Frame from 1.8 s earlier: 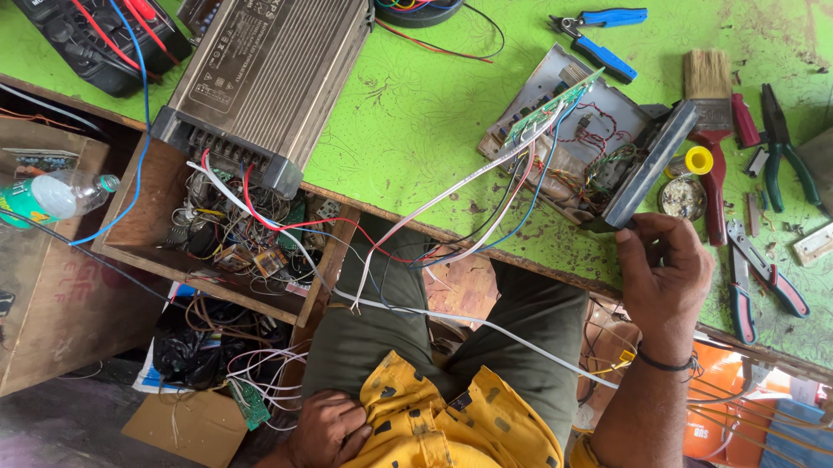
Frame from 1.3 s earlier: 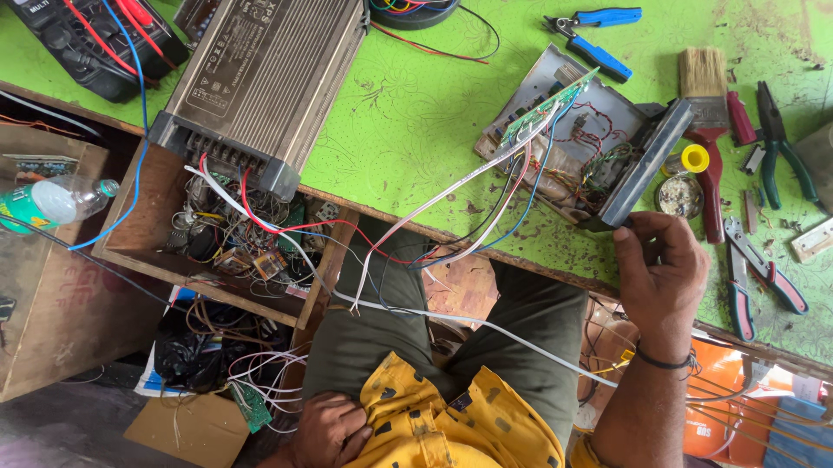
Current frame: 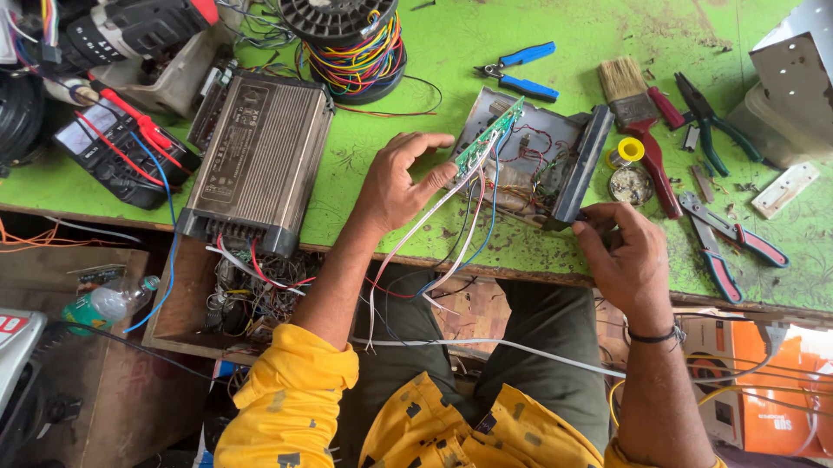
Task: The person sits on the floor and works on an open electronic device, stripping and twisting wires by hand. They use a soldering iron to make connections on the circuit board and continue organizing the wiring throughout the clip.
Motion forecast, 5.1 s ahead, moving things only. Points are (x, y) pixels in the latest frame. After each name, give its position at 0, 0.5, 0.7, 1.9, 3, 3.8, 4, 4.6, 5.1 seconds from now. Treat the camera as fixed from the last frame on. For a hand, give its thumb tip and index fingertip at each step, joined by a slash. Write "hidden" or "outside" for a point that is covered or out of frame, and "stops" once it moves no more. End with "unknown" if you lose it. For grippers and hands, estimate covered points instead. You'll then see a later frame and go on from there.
left hand: (457, 165)/(449, 138) (457, 167)/(447, 162) (456, 169)/(448, 163) (456, 171)/(444, 164) (458, 174)/(446, 166) (459, 178)/(445, 169) (459, 169)/(449, 155) stops

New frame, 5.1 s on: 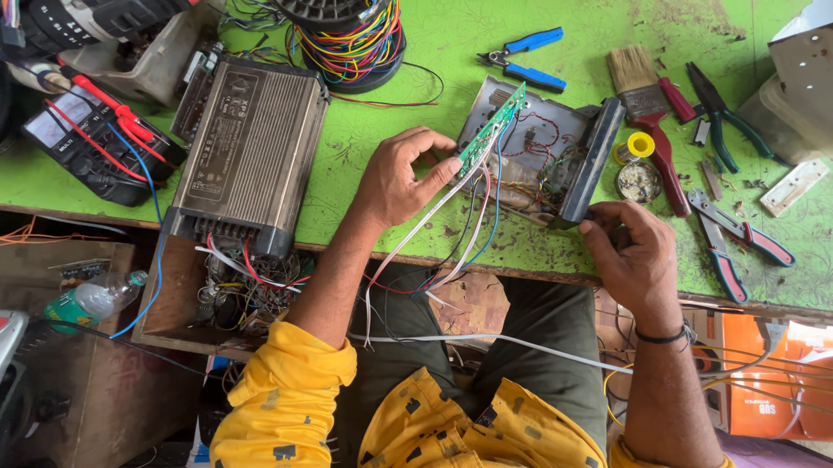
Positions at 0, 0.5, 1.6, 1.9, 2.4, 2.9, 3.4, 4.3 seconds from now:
left hand: (458, 163)/(450, 152) (458, 164)/(450, 153) (462, 162)/(451, 153) (464, 161)/(453, 152) (463, 160)/(452, 152) (463, 160)/(452, 151) (427, 132)/(424, 96) (429, 133)/(438, 125)
right hand: (587, 226)/(595, 212) (588, 225)/(596, 208) (588, 223)/(594, 213) (587, 222)/(594, 214) (591, 215)/(596, 216) (588, 221)/(593, 215) (655, 217)/(681, 165) (596, 220)/(597, 213)

